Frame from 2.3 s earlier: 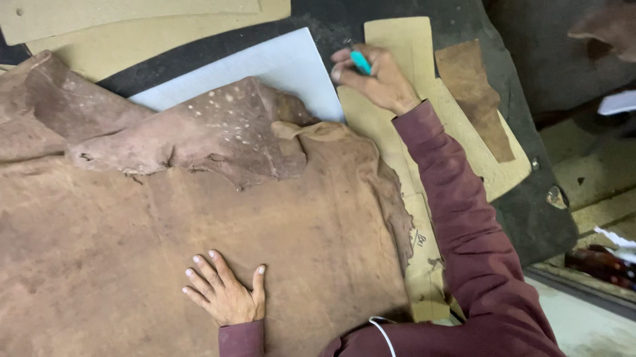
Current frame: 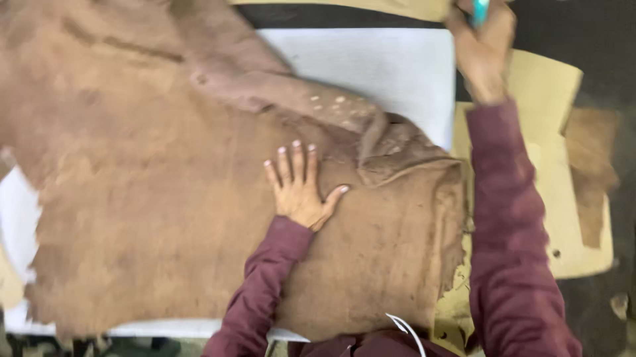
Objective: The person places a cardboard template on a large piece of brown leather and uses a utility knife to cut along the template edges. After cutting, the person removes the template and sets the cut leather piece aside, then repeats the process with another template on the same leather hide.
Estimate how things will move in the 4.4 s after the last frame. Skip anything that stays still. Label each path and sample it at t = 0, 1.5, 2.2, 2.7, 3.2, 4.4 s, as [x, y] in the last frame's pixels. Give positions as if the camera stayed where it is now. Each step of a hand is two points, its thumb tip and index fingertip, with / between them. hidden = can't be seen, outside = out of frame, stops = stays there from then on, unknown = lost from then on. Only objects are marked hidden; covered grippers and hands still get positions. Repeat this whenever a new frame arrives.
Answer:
teal utility knife: hidden [275, 234] [278, 242] [281, 245] [281, 241] outside
large brown leather hide: [224, 188] [223, 206] [237, 221] [252, 219] [274, 193] [274, 193]
wide curved cardboard template marked F12: hidden hidden outside outside [116, 17] [305, 289]
left hand: [345, 188]/[310, 147] [133, 171]/[113, 140] [151, 192]/[157, 175] [219, 78]/[196, 39] [109, 41]/[104, 14] [139, 304]/[93, 282]

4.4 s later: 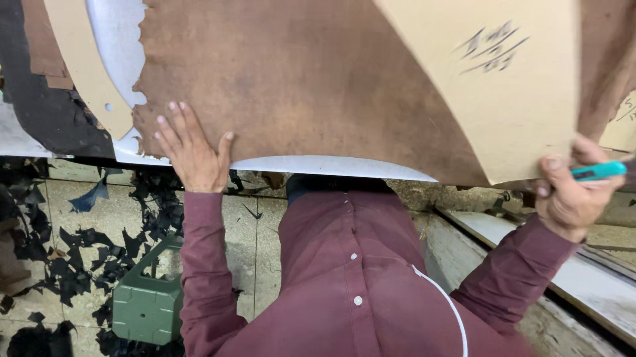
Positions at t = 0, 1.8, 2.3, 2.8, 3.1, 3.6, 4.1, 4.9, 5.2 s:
teal utility knife: [594, 172] [367, 169] [369, 167] [362, 169] [379, 181] [391, 187] [406, 186] [393, 188] [394, 187]
wide curved cardboard template marked F12: [492, 60] [282, 129] [279, 128] [268, 119] [272, 126] [278, 130] [279, 129] [272, 133] [272, 133]
right hand: [550, 154]/[557, 137] [361, 172]/[379, 151] [368, 175]/[376, 148] [361, 173]/[373, 149] [376, 168]/[388, 155] [378, 166]/[384, 161] [384, 165]/[390, 161] [375, 171]/[379, 167] [376, 171]/[380, 166]

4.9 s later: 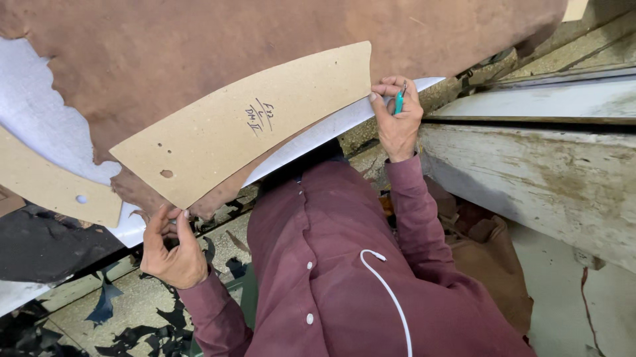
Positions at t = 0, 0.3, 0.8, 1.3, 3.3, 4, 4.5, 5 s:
teal utility knife: [399, 101] [400, 100] [403, 97] [402, 95] [387, 119] [392, 113] stops
left hand: [182, 213]/[163, 206] [185, 214]/[164, 208] [187, 212]/[176, 206] [186, 210]/[176, 206] [258, 6]/outside [155, 190]/[124, 170] [181, 208]/[159, 195] [193, 211]/[185, 209]

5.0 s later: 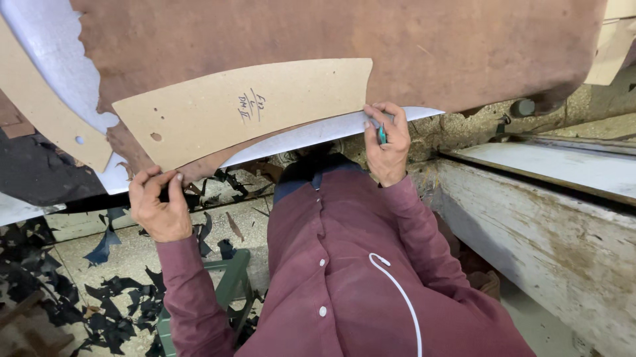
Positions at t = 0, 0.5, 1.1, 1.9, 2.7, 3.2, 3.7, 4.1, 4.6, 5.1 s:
teal utility knife: [381, 133] [373, 133] [248, 124] [239, 129] [228, 131] [228, 130] [229, 133] [276, 126] [358, 131] [365, 131]
left hand: [178, 178]/[171, 174] [166, 168]/[160, 175] [175, 166]/[182, 173] [179, 176]/[167, 177] [108, 96]/[101, 99] [116, 104]/[110, 104] [151, 118]/[126, 95] [172, 144]/[133, 116] [173, 169]/[159, 163] [164, 164]/[155, 163]
right hand: [369, 125]/[367, 108] [365, 123]/[366, 103] [259, 125]/[239, 100] [227, 141]/[215, 103] [227, 138]/[214, 102] [228, 136]/[215, 100] [236, 136]/[221, 101] [288, 129]/[278, 101] [355, 126]/[353, 100] [358, 123]/[359, 99]

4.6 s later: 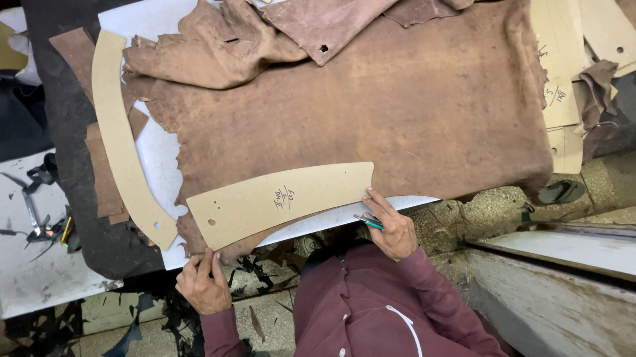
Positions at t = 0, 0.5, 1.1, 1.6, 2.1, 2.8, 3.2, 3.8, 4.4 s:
teal utility knife: [370, 222] [377, 222] [383, 226] [388, 225] [389, 229] [391, 225] [389, 227] [380, 227] [374, 224]
right hand: [368, 218]/[364, 198] [370, 216]/[369, 198] [374, 219]/[371, 202] [376, 221]/[372, 207] [377, 222]/[372, 209] [379, 219]/[374, 209] [379, 220]/[373, 210] [375, 220]/[369, 206] [374, 223]/[368, 204]

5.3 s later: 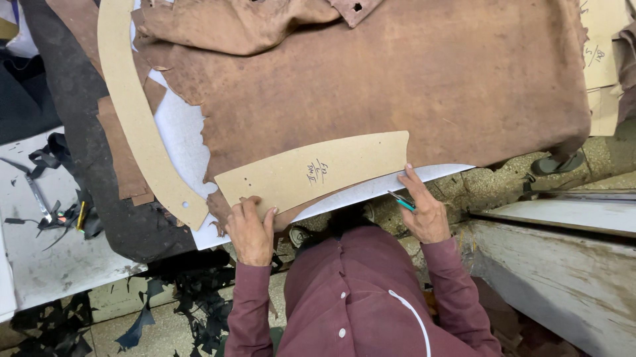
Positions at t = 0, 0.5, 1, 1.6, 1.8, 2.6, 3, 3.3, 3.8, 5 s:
teal utility knife: [402, 201] [418, 198] [285, 221] hidden hidden [410, 211] [375, 213] [343, 211] [338, 211] [380, 224]
thin brown leather offcut strip: hidden hidden hidden hidden hidden [283, 219] [283, 219] [283, 219] [283, 217] [290, 232]
left hand: [274, 211]/[256, 199] [272, 210]/[255, 197] [255, 216]/[269, 170] [252, 210]/[277, 171] [250, 208]/[275, 171] [294, 244]/[278, 222] [285, 236]/[278, 223] [279, 231]/[277, 219] [284, 228]/[277, 219] [293, 250]/[284, 239]
right hand: [405, 202]/[401, 174] [411, 195]/[413, 177] [313, 219]/[294, 211] [275, 239]/[260, 227] [312, 223]/[297, 211] [404, 211]/[408, 199] [367, 218]/[374, 191] [336, 206]/[337, 187] [333, 206]/[335, 191] [378, 229]/[382, 208]

